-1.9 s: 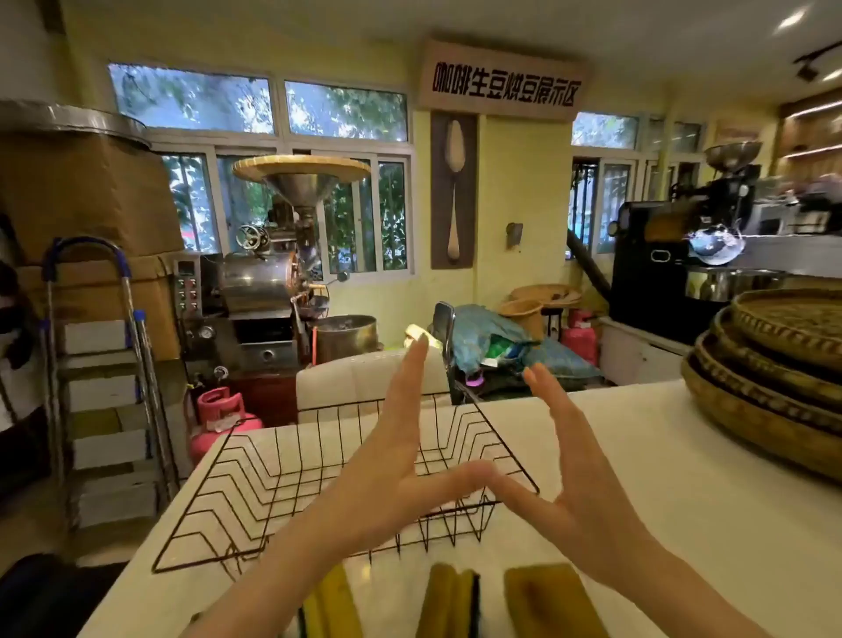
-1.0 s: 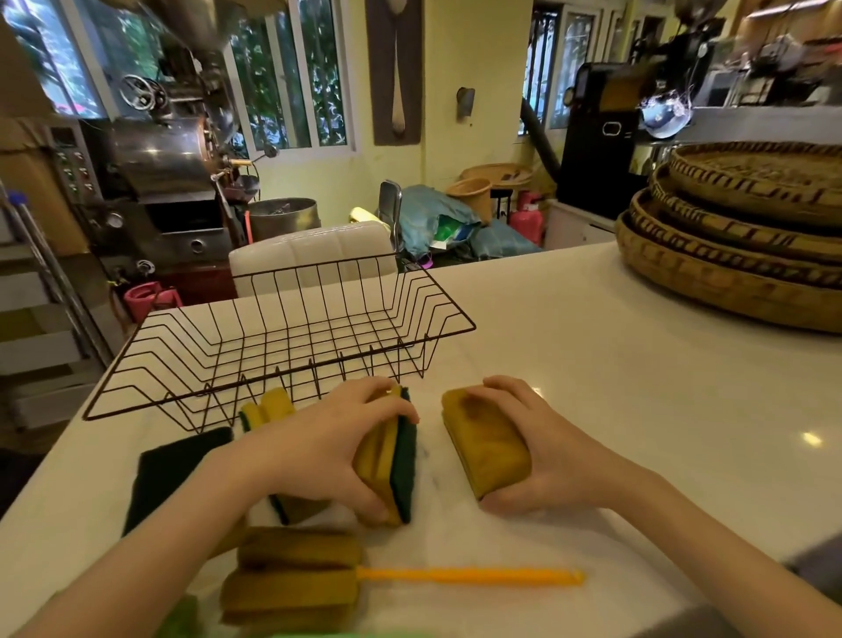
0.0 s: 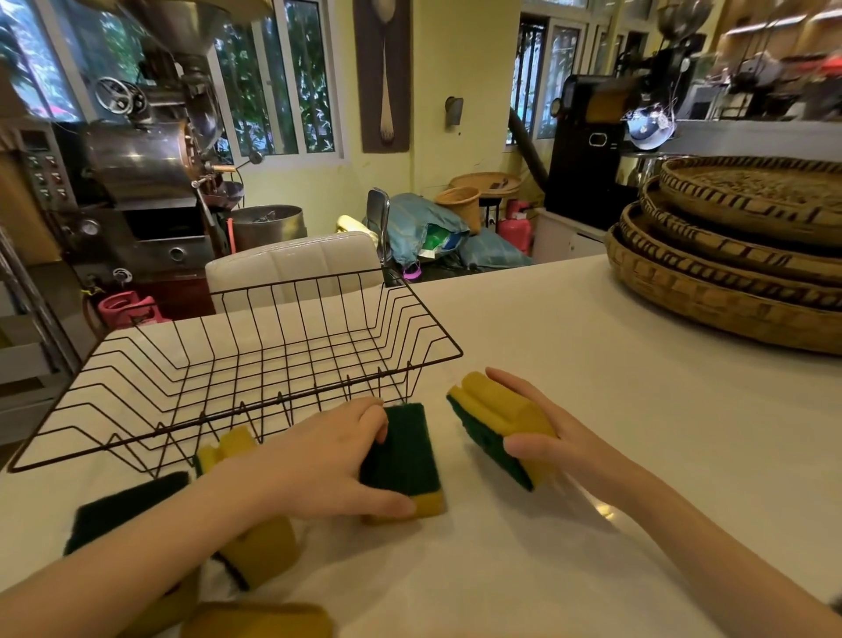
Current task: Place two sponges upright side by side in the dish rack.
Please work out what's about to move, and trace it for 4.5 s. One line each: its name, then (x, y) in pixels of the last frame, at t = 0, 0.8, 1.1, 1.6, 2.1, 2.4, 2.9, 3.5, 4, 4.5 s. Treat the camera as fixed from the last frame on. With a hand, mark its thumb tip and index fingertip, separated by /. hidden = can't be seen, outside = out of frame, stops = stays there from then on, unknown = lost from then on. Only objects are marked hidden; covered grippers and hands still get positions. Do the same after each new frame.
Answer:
yellow sponge with green scouring pad: (504, 428) (487, 442) (493, 456) (485, 459) (494, 436) (471, 342) (389, 266) (363, 316) (362, 332) (361, 332)
yellow sponge with green scouring pad: (401, 460) (402, 458) (405, 459) (406, 460) (405, 449) (380, 358) (325, 316) (321, 335) (315, 340) (315, 341)
left hand: (416, 507)/(395, 444) (417, 504)/(395, 451) (420, 503)/(397, 449) (417, 511)/(417, 433) (418, 495)/(420, 417) (376, 371)/(383, 331) (331, 339)/(329, 292) (328, 356)/(326, 314) stops
right hand: (502, 453)/(482, 370) (498, 494)/(486, 384) (516, 520)/(501, 397) (499, 508)/(443, 416) (498, 468)/(440, 395) (470, 366)/(417, 302) (389, 281)/(366, 226) (360, 336)/(338, 286) (357, 349)/(334, 306) (354, 352)/(336, 311)

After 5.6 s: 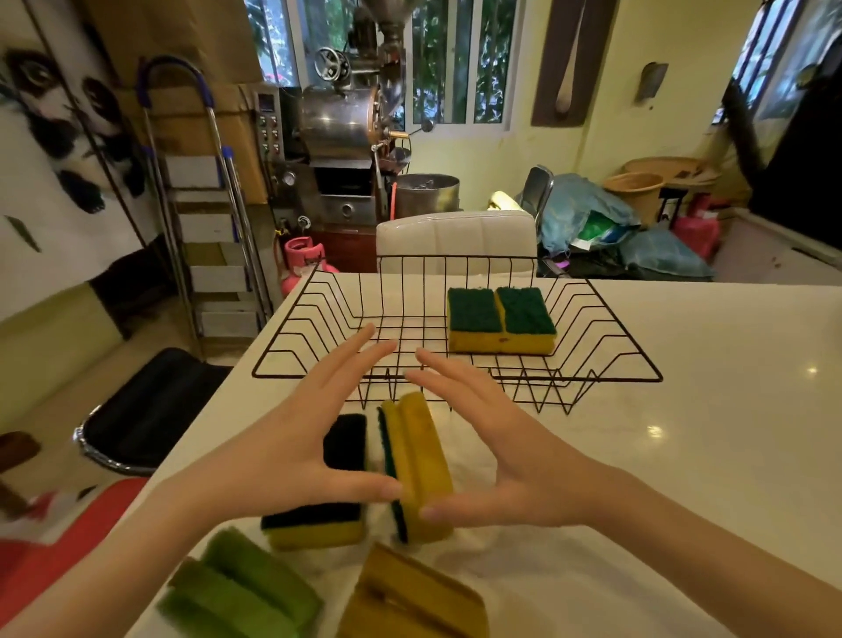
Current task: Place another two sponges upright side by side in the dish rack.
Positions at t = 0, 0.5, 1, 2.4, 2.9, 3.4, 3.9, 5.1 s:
yellow sponge with green scouring pad: (416, 466) (424, 464) (451, 467) (507, 387) (464, 256) (423, 284) (425, 316) (420, 319)
yellow sponge with dark green scouring pad: (320, 483) (336, 476) (356, 465) (390, 400) (380, 278) (367, 318) (366, 325) (367, 317)
right hand: (411, 515)/(389, 363) (404, 520)/(368, 423) (439, 543)/(413, 417) (512, 446)/(457, 331) (458, 285)/(439, 201) (413, 301)/(407, 235) (416, 331)/(407, 281) (417, 324)/(411, 254)

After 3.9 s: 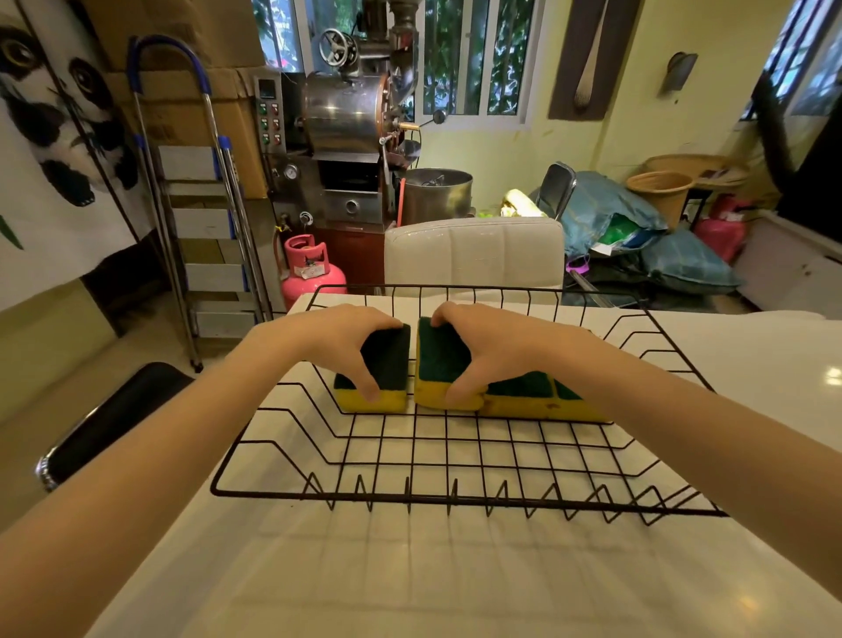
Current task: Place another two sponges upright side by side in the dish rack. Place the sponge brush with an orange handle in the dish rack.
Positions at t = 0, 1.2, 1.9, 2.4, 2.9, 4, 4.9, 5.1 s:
sponge brush with orange handle: outside outside outside outside outside (521, 337) (535, 341) (532, 399)
left hand: (384, 391)/(408, 324) (435, 402)/(440, 298) outside outside outside (447, 345)/(408, 239) (415, 403)/(441, 383) (404, 417)/(427, 399)
right hand: (440, 393)/(427, 321) (448, 405)/(439, 299) outside/(606, 611) outside outside (572, 401)/(547, 400) (529, 386)/(508, 374) (588, 389)/(554, 299)

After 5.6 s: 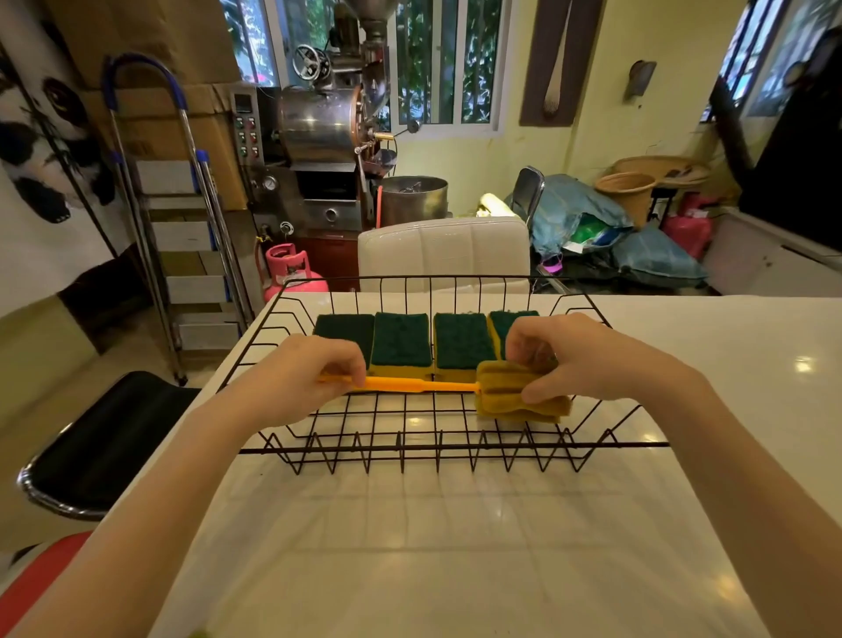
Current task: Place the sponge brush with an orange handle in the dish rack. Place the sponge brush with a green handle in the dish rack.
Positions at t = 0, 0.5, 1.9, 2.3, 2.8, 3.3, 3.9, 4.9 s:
sponge brush with green handle: outside outside outside outside (379, 445) (448, 342) (438, 346) (386, 318)
left hand: (356, 384)/(373, 385) (377, 434)/(387, 404) outside/(245, 610) outside/(249, 622) (331, 417)/(350, 343) (426, 265)/(408, 210) (412, 281)/(408, 200) (320, 329)/(342, 274)
right hand: (515, 398)/(502, 364) (508, 389)/(508, 383) outside outside/(209, 635) (353, 458)/(350, 371) (432, 344)/(439, 280) (442, 325)/(426, 295) (522, 322)/(502, 317)

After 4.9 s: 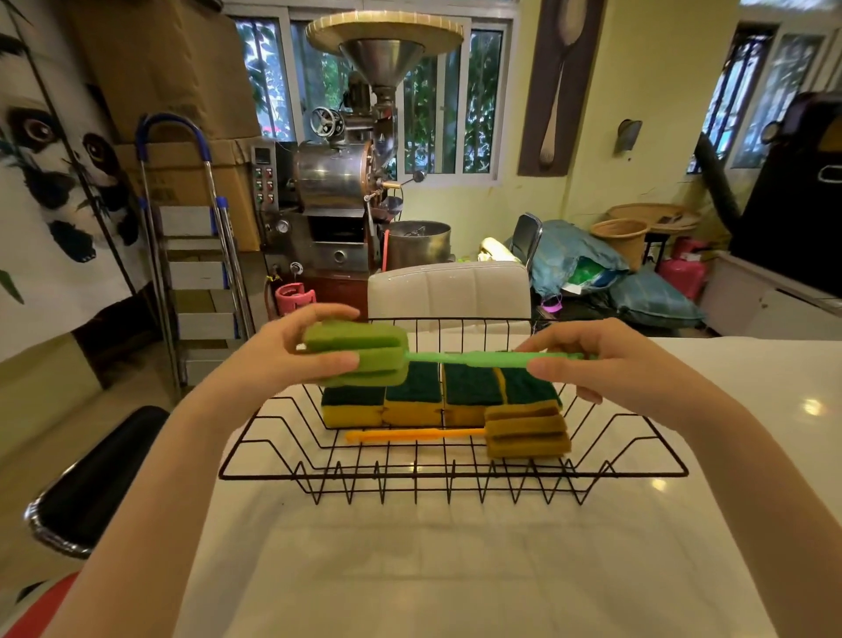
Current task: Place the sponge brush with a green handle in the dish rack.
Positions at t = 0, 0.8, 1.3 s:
sponge brush with green handle: (405, 357) (406, 469) (406, 471)
left hand: (354, 366)/(367, 317) (369, 467)/(390, 429) (372, 467)/(388, 436)
right hand: (525, 361)/(507, 356) (492, 461)/(485, 471) (483, 433)/(479, 453)

